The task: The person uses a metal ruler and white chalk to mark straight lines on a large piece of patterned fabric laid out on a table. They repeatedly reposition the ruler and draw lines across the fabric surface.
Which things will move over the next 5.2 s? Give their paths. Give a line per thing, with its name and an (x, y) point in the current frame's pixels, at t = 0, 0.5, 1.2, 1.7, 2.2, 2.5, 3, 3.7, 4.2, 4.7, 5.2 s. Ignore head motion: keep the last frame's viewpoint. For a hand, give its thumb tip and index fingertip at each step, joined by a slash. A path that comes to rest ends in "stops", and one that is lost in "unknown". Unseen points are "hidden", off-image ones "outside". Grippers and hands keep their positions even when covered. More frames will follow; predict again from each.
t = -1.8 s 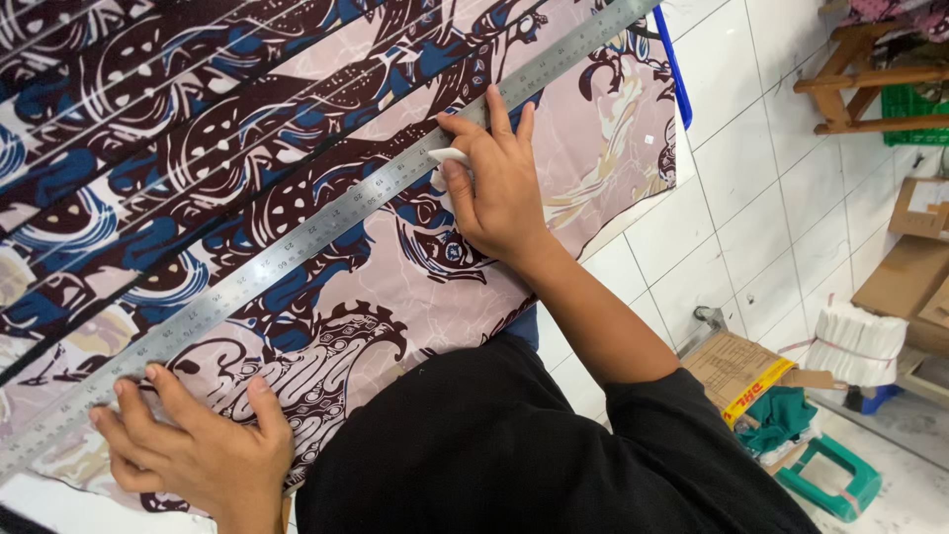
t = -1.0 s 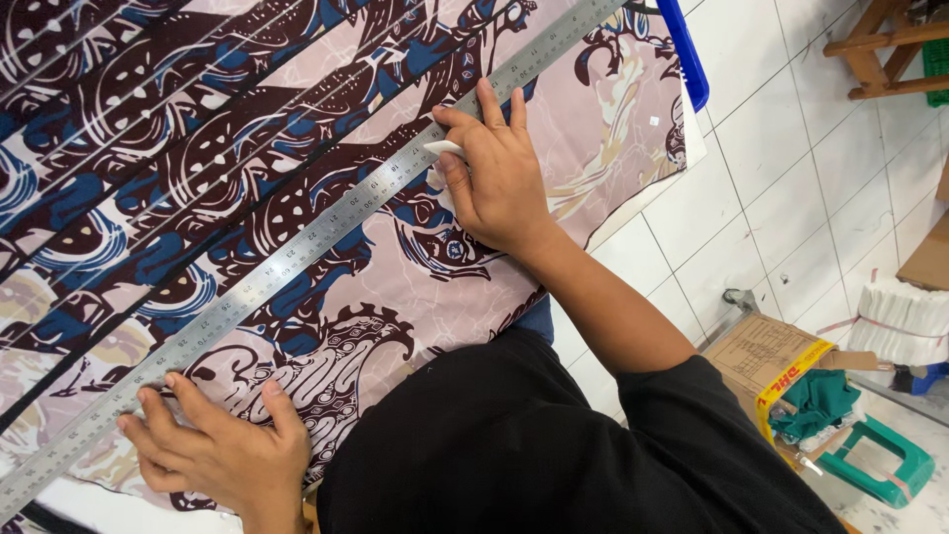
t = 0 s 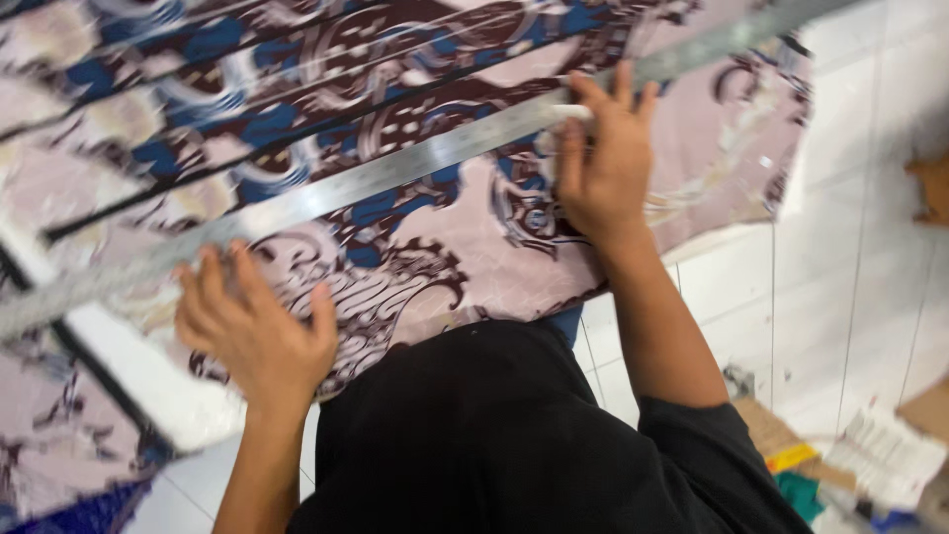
long metal ruler: (452, 147) (387, 166) (371, 165) (350, 176) (333, 187) (340, 186) (382, 171) (368, 178) (371, 176) (356, 181) (429, 153)
white tailor's chalk: (569, 113) (558, 117) (362, 158) (366, 159) (376, 149) (379, 150) (384, 155) (347, 170) (129, 271) (26, 274) (229, 214)
left hand: (321, 282)/(237, 243) (302, 285)/(238, 239) (303, 283)/(253, 228) (279, 291)/(213, 245) (134, 325)/(51, 307) (141, 323)/(61, 307) (332, 288)/(274, 247) (331, 283)/(281, 238) (313, 298)/(257, 258) (312, 300)/(252, 263) (323, 293)/(264, 234)
right hand: (572, 118)/(578, 84) (553, 122)/(570, 78) (372, 156)/(359, 146) (365, 159)/(366, 153) (373, 150)/(377, 145) (374, 151)/(378, 146) (378, 160)/(379, 148) (354, 171)/(349, 157) (148, 269)/(125, 263) (39, 280)/(11, 256) (246, 213)/(223, 203)

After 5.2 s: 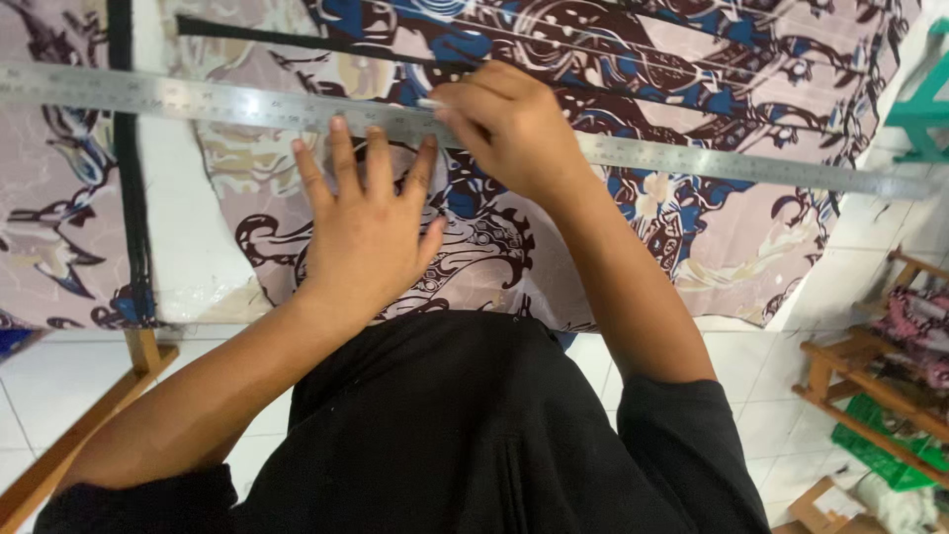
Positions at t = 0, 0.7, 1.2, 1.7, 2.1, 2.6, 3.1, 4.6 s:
long metal ruler: (581, 148) (574, 154) (604, 157) (603, 155) (592, 147) (597, 153) (580, 143) (505, 137)
white tailor's chalk: (432, 104) (623, 150) (778, 174) (763, 193) (750, 209) (745, 204) (754, 198) (742, 204)
left hand: (440, 221)/(428, 140) (432, 220)/(415, 149) (425, 218)/(405, 150) (426, 217)/(405, 147) (421, 223)/(360, 135) (396, 226)/(333, 133) (406, 219)/(346, 125) (414, 223)/(341, 138)
right hand: (444, 112)/(439, 91) (636, 158)/(641, 146) (790, 180)/(785, 175) (865, 198)/(871, 194) (749, 211)/(756, 201) (746, 206)/(757, 194) (755, 202)/(770, 180) (743, 208)/(752, 190)

